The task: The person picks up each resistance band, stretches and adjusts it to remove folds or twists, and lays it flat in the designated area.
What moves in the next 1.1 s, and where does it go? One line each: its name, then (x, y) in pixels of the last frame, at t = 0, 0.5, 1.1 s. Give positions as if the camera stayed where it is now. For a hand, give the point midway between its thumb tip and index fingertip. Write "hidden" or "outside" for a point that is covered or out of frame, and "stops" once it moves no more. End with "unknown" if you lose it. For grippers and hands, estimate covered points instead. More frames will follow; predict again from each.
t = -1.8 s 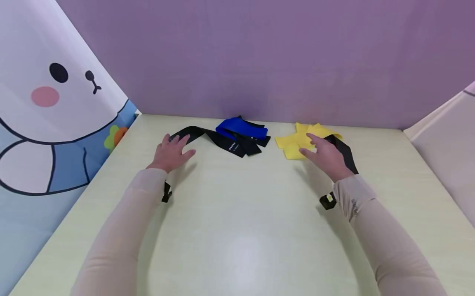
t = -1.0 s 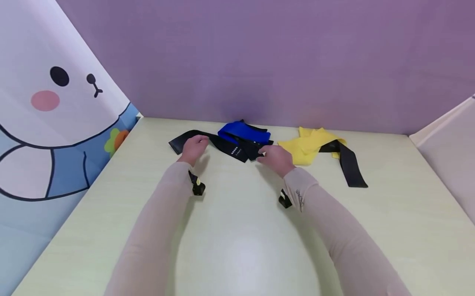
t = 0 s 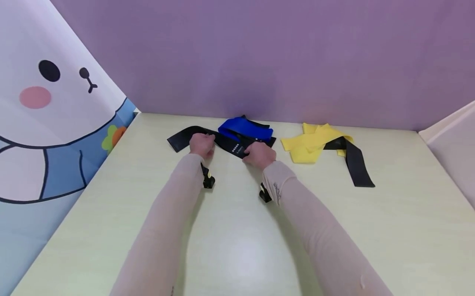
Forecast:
black resistance band: (209, 133) (211, 133) (223, 118)
left hand: (212, 139) (212, 140) (214, 120)
right hand: (242, 157) (242, 156) (238, 147)

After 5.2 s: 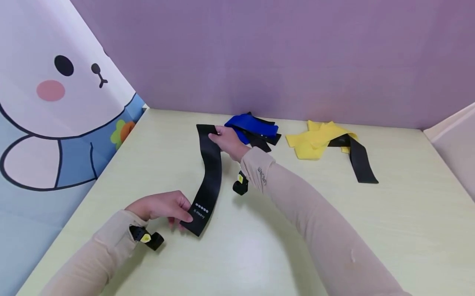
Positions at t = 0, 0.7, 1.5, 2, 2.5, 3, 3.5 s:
black resistance band: (212, 175) (199, 181) (200, 188) (199, 190) (197, 192) stops
left hand: (184, 222) (169, 230) (168, 238) (169, 241) (167, 241) (172, 235) (197, 188)
right hand: (207, 132) (205, 140) (209, 145) (211, 147) (211, 148) (217, 148) (243, 142)

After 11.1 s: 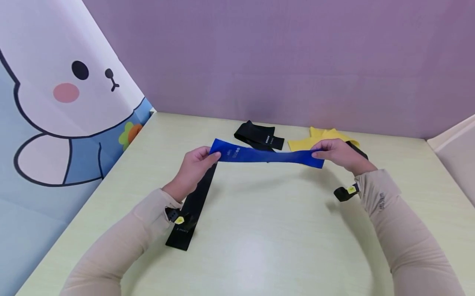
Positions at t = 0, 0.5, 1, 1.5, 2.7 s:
blue resistance band: (267, 156) (268, 163) (270, 168) (268, 172) (248, 180)
left hand: (218, 155) (214, 166) (216, 183) (222, 193) (224, 224)
right hand: (310, 155) (312, 154) (308, 149) (302, 145) (262, 139)

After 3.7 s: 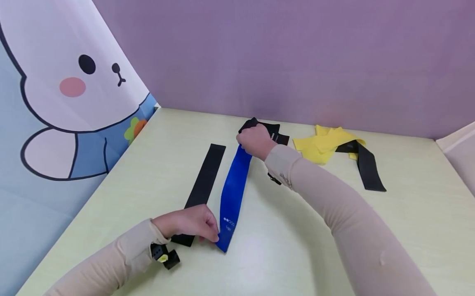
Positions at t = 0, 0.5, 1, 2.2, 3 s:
left hand: (212, 242) (209, 246) (210, 246) (200, 250) (200, 248)

